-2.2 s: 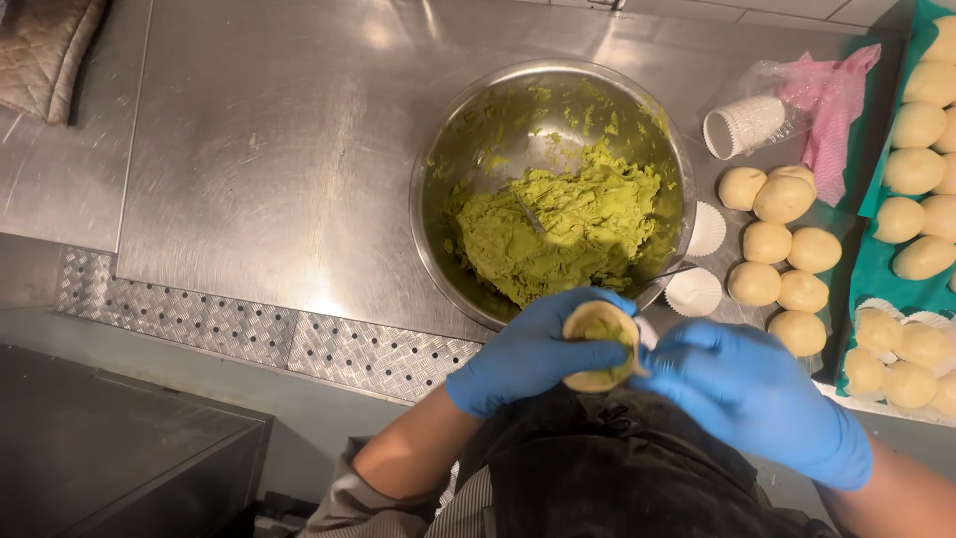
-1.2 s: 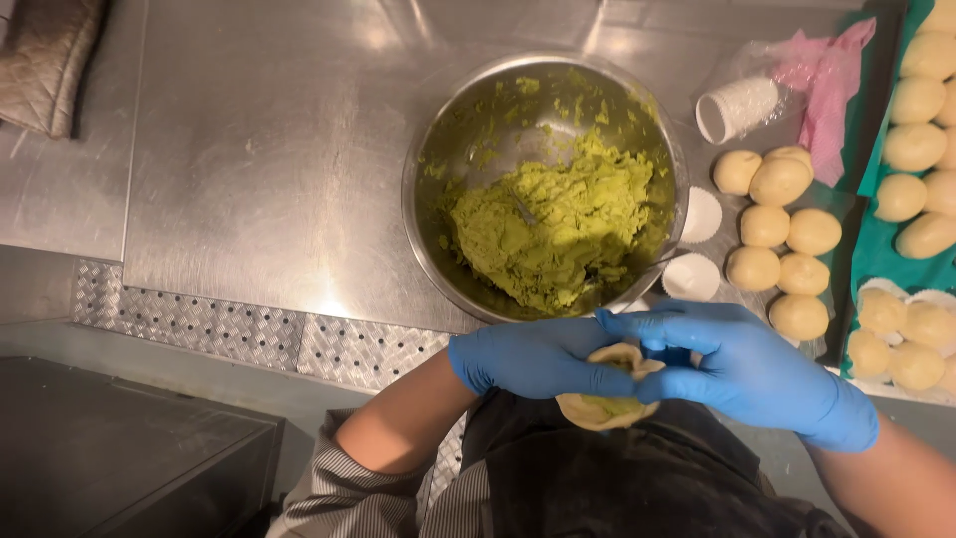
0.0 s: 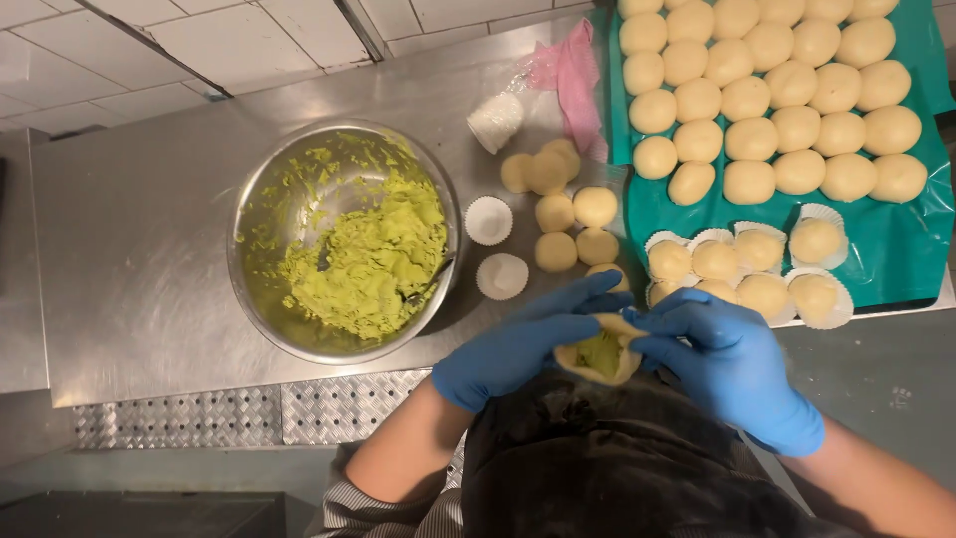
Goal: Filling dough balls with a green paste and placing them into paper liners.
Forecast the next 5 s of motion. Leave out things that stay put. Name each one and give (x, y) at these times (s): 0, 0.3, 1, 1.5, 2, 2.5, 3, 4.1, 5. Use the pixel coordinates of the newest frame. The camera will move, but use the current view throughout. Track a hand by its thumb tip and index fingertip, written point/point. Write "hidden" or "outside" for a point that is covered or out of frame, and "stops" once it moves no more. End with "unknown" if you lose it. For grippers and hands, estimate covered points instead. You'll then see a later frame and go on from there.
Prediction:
dough bun with green filling: (600, 351) (650, 331) (655, 308) (664, 305) (676, 335) (660, 345) (662, 372) (627, 313) (635, 314)
left hand: (586, 325)/(616, 282) (653, 332)/(681, 285) (657, 301)/(679, 266) (665, 308)/(682, 267) (665, 322)/(712, 303) (688, 351)/(694, 265) (671, 273)/(706, 266) (567, 231)/(658, 234) (602, 254)/(682, 263)
right hand: (641, 348)/(647, 336) (684, 354)/(693, 343) (682, 335)/(682, 318) (686, 312)/(695, 297) (687, 354)/(675, 282) (675, 372)/(657, 302) (681, 401)/(650, 348) (650, 336)/(650, 314) (668, 339)/(653, 325)

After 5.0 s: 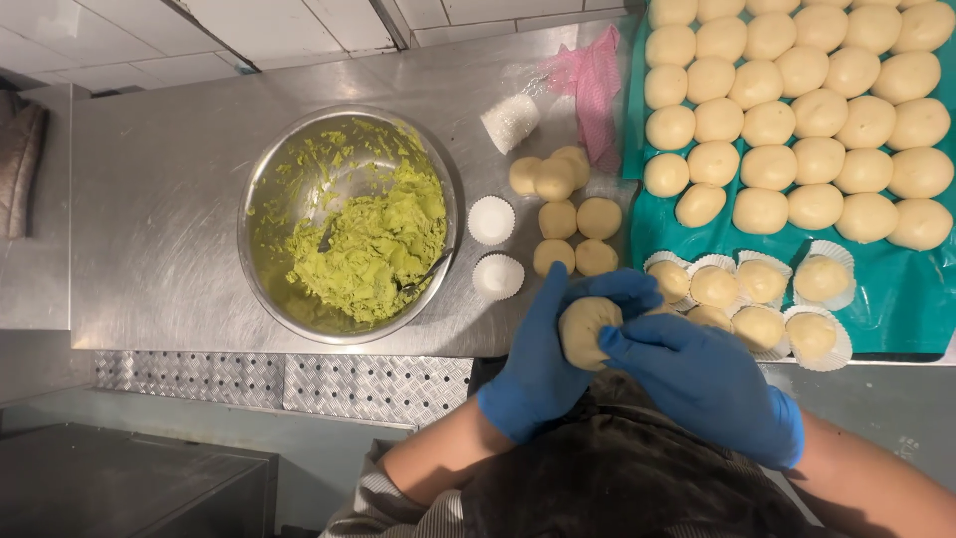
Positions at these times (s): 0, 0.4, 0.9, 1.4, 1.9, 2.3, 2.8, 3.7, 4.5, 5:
dough bun with green filling: (590, 332) (584, 327) (561, 335) (546, 352) (682, 292) hidden hidden (544, 312) (572, 292) (732, 299)
single white paper liner: hidden hidden hidden hidden hidden hidden (507, 297) hidden (577, 256) (737, 316)
small stack of white paper liners: (497, 276) (497, 276) (497, 276) (497, 276) (504, 279) (517, 291) (505, 306) hidden (517, 300) (517, 300)
left hand: (565, 268)/(641, 287) (561, 271)/(623, 289) (544, 273)/(588, 299) (540, 279)/(598, 300) (517, 280)/(501, 265) (500, 280)/(498, 280) (510, 297)/(500, 277) (507, 275)/(514, 262) (544, 282)/(556, 262) (743, 317)/(732, 258)
right hand: (622, 360)/(607, 345) (602, 340)/(598, 324) (600, 357)/(580, 331) (582, 376)/(559, 338) (653, 310)/(685, 274) (530, 294)/(546, 270) (516, 289)/(534, 303) (525, 294)/(515, 265) (554, 324)/(571, 261) (772, 300)/(758, 254)

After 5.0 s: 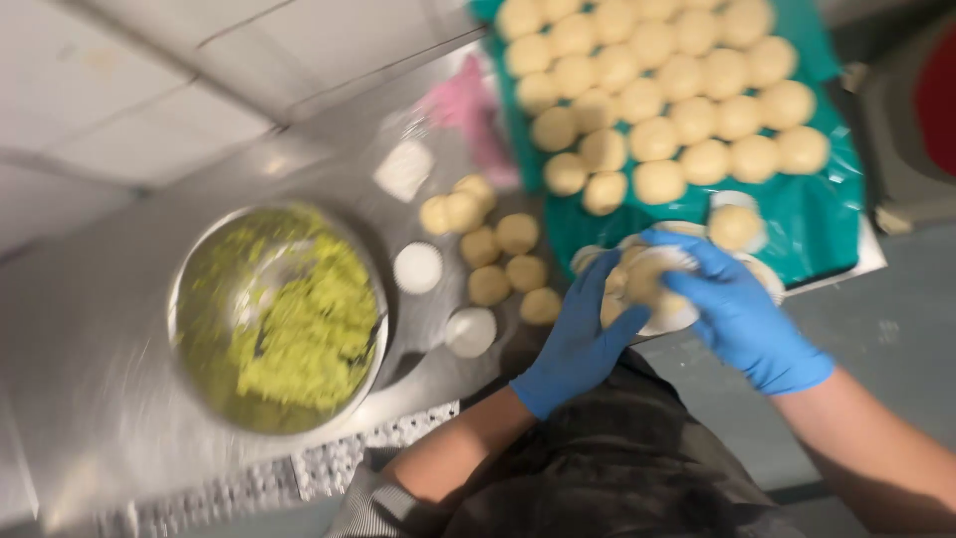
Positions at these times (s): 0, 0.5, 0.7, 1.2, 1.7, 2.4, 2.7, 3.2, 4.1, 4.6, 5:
dough bun with green filling: (651, 279) (806, 249) (796, 245) (794, 251) (787, 264) stops
pale dough ball: (539, 308) (539, 308) (539, 308) (539, 308) (539, 308) (542, 314) (542, 290) (529, 307) (557, 327) (577, 324) (571, 326)
single white paper liner: (660, 294) (802, 254) (787, 250) (789, 246) (798, 269) stops
small stack of white paper liners: (471, 332) (471, 332) (471, 332) (471, 332) (499, 310) (469, 320) (469, 328) stops
left hand: (642, 312)/(622, 254) (763, 265)/(786, 216) (762, 262)/(762, 215) (788, 278)/(808, 230) (505, 300)/(523, 285) (451, 330)/(456, 314) (491, 333)/(493, 307) (510, 333)/(494, 288) (535, 338)/(519, 304) (550, 341)/(540, 315) (549, 348)/(522, 306)
right hand: (672, 281)/(650, 238) (819, 240)/(836, 212) (814, 240)/(828, 207) (807, 256)/(814, 219) (629, 216)/(630, 194) (543, 333)/(547, 311) (532, 303)/(534, 264) (545, 304)/(545, 278) (570, 304)/(559, 292) (578, 305)/(576, 294) (578, 296)/(577, 290)

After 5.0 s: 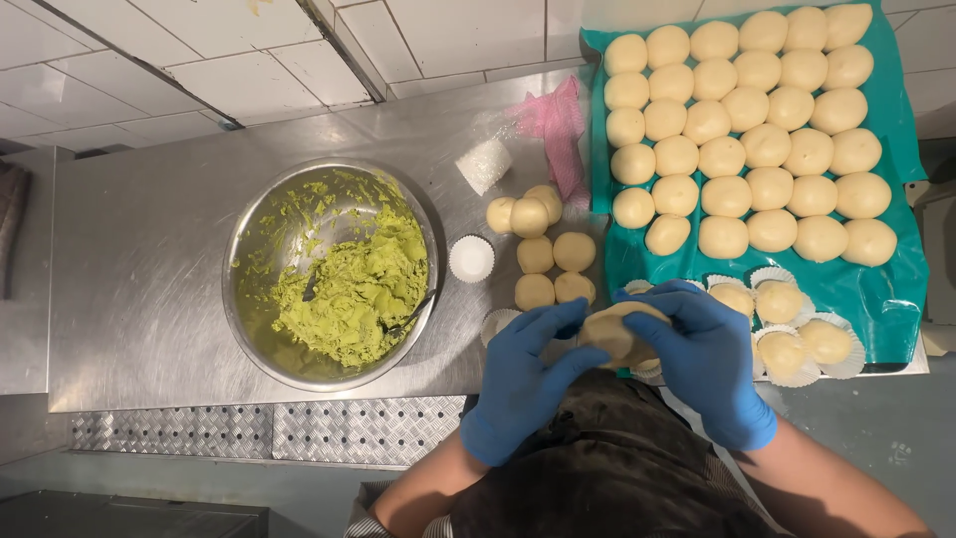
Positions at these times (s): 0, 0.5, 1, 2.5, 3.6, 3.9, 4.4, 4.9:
pale dough ball: (623, 335) (619, 348) (621, 337) (449, 381) (296, 371) (299, 369) (315, 365) (310, 361)
metal spoon: (414, 312) (414, 312) (414, 312) (414, 312) (390, 324) (370, 315) (342, 301) (392, 279)
left hand: (603, 348)/(583, 304) (587, 339)/(583, 318) (583, 340)/(583, 315) (424, 409)/(400, 328) (261, 370)/(291, 350) (261, 365)/(297, 345) (271, 358)/(308, 340) (266, 353)/(303, 337)
right hand: (631, 311)/(631, 304) (622, 330)/(614, 315) (602, 365)/(616, 292) (453, 369)/(454, 359) (379, 338)/(364, 326) (350, 326)/(346, 317) (313, 306)/(329, 314) (359, 270)/(361, 285)

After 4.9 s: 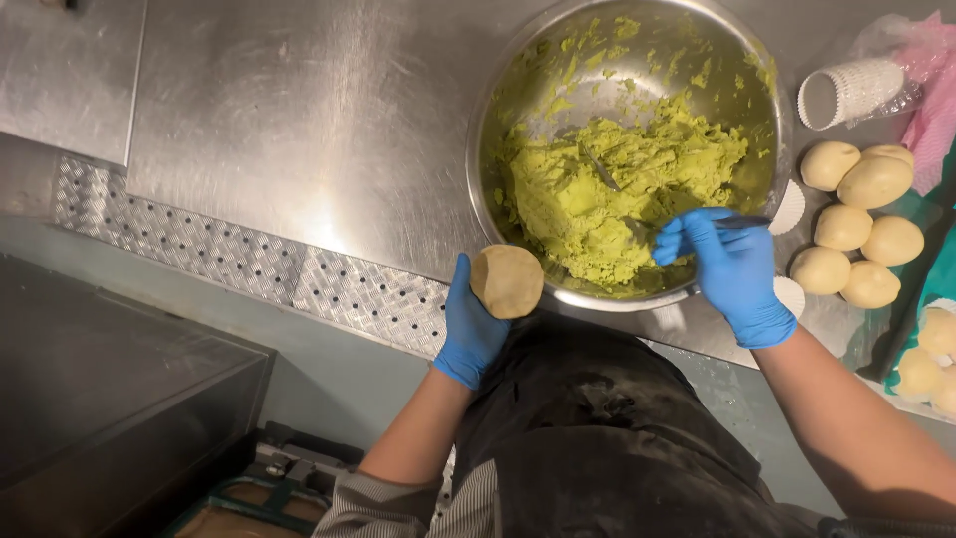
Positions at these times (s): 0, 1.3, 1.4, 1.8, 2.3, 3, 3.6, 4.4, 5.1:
pale dough ball: (506, 281) (494, 266) (490, 266) (500, 279) (502, 272) (579, 272) (514, 260) (488, 274) (491, 282)
metal spoon: (680, 232) (693, 261) (660, 278) (649, 278) (677, 271) (607, 306) (708, 264) hidden hidden
left hand: (458, 253)/(494, 247) (484, 263)/(490, 244) (479, 264)/(484, 242) (454, 252)/(489, 242) (454, 253)/(494, 239) (564, 254)/(579, 221) (518, 260)/(515, 221) (433, 249)/(476, 234) (431, 255)/(476, 239)
right hand: (684, 213)/(673, 231) (720, 292)/(703, 287) (681, 308)/(678, 295) (666, 284)/(689, 304) (722, 255)/(696, 269) (608, 390)/(610, 348) (775, 279)/(735, 290) (584, 218)/(583, 214) (568, 240)/(566, 213)

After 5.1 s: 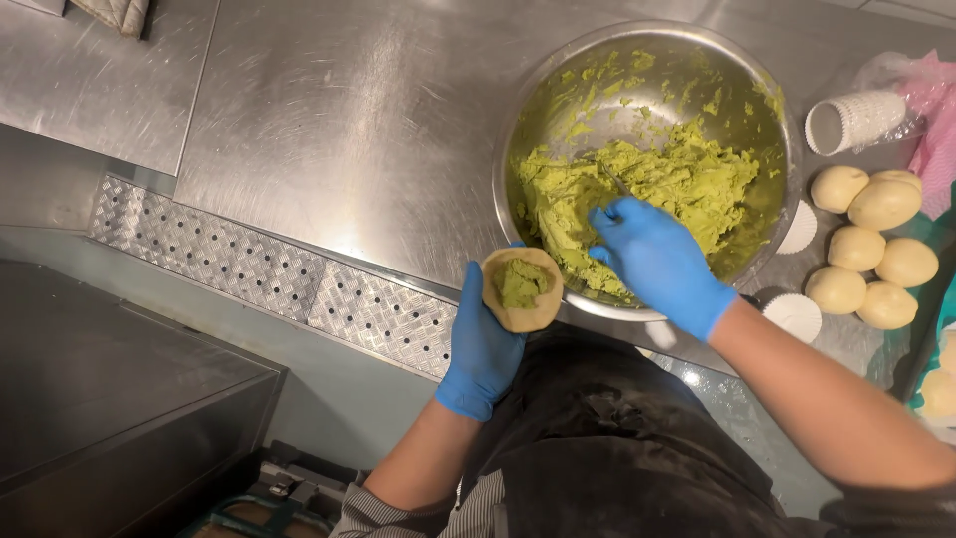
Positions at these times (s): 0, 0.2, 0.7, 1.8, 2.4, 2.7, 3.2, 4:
pale dough ball: (521, 288) (547, 294) (618, 318) (691, 355) (906, 427) outside outside outside
left hand: (466, 260)/(507, 248) (540, 287)/(545, 249) (622, 326)/(632, 280) (718, 365)/(723, 332) outside/(955, 393) outside outside outside
right hand: (598, 250)/(597, 224) (612, 281)/(589, 260) (675, 330)/(670, 326) (737, 382)/(736, 362) outside/(953, 425) outside outside outside

